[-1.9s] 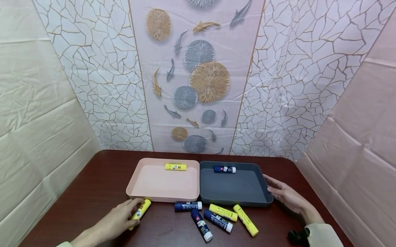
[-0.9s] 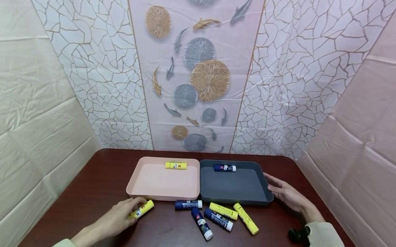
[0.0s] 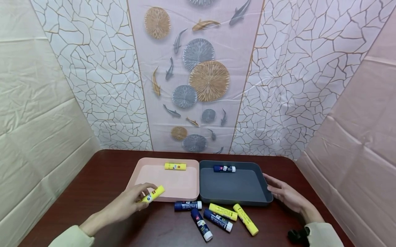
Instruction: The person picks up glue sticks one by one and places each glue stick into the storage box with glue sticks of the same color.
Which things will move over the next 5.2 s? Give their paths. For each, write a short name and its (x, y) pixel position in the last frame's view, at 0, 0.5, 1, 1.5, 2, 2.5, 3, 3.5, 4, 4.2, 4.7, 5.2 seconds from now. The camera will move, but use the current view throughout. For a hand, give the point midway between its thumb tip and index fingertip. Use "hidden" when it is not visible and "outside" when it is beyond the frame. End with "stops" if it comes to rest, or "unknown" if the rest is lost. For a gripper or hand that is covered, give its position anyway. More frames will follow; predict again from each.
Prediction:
yellow glue stick: (153, 195) (156, 184) (165, 172) (170, 169) (175, 166) (176, 167) (178, 170) (177, 170) stops
left hand: (158, 195) (161, 183) (170, 173) (174, 169) (179, 166) (180, 167) (182, 169) (180, 169) (180, 169) (180, 167) (181, 167) (183, 165)

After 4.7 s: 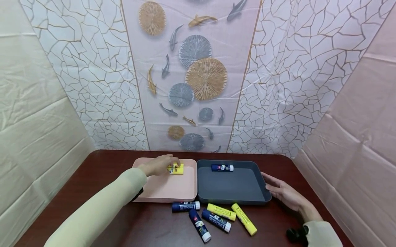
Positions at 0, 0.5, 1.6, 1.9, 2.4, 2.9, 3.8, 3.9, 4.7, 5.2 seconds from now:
left hand: (178, 167) (181, 165) (192, 181) (197, 191) (200, 199) (202, 207) (204, 223) (204, 225) (204, 230) (206, 225)

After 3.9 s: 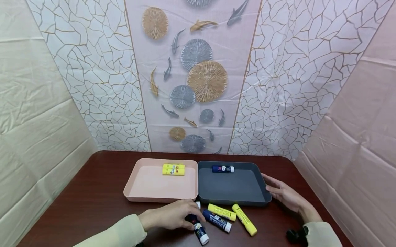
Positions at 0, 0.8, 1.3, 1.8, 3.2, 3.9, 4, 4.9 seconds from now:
dark blue glue stick: (199, 229) (198, 231) (200, 227) (202, 216) (217, 176) (224, 174) (225, 172) (229, 170)
left hand: (204, 224) (204, 229) (207, 225) (209, 214) (223, 174) (230, 172) (230, 172) (235, 169)

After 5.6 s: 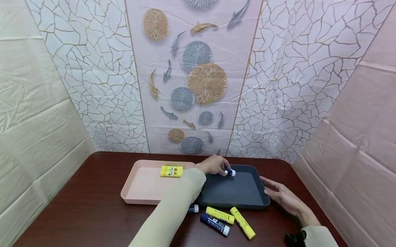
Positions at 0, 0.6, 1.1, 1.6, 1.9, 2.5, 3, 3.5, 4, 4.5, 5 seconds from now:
dark blue glue stick: (192, 209) (192, 209) (192, 209) (192, 209) (192, 209) (192, 209) (192, 209) (192, 209) (192, 209) (188, 212) (188, 217)
left hand: (232, 172) (230, 175) (230, 173) (231, 166) (230, 163) (221, 167) (206, 177) (195, 190) (188, 204) (187, 215) (190, 215)

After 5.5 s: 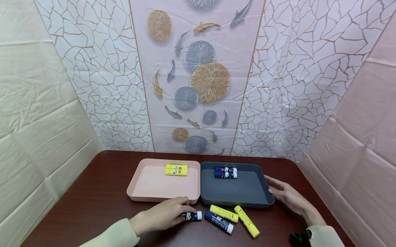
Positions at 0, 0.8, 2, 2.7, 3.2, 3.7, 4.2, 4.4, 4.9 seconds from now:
dark blue glue stick: (189, 216) (188, 211) (205, 188) (224, 174) (234, 169) (234, 172) (231, 178) stops
left hand: (195, 214) (195, 211) (211, 187) (229, 174) (239, 169) (239, 171) (236, 175) stops

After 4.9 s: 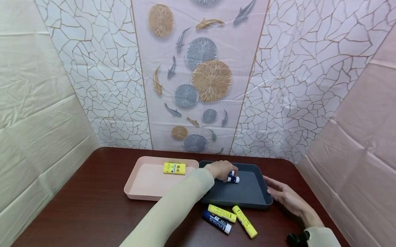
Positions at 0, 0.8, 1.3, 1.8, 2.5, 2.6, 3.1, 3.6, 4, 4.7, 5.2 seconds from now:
yellow glue stick: (222, 213) (222, 213) (222, 213) (222, 213) (222, 213) (222, 213) (222, 213) (224, 219) (225, 221) (229, 224) (229, 224)
left hand: (235, 178) (237, 176) (229, 180) (216, 197) (220, 215) (220, 217) (222, 220) (220, 226) (220, 226) (221, 224) (223, 222)

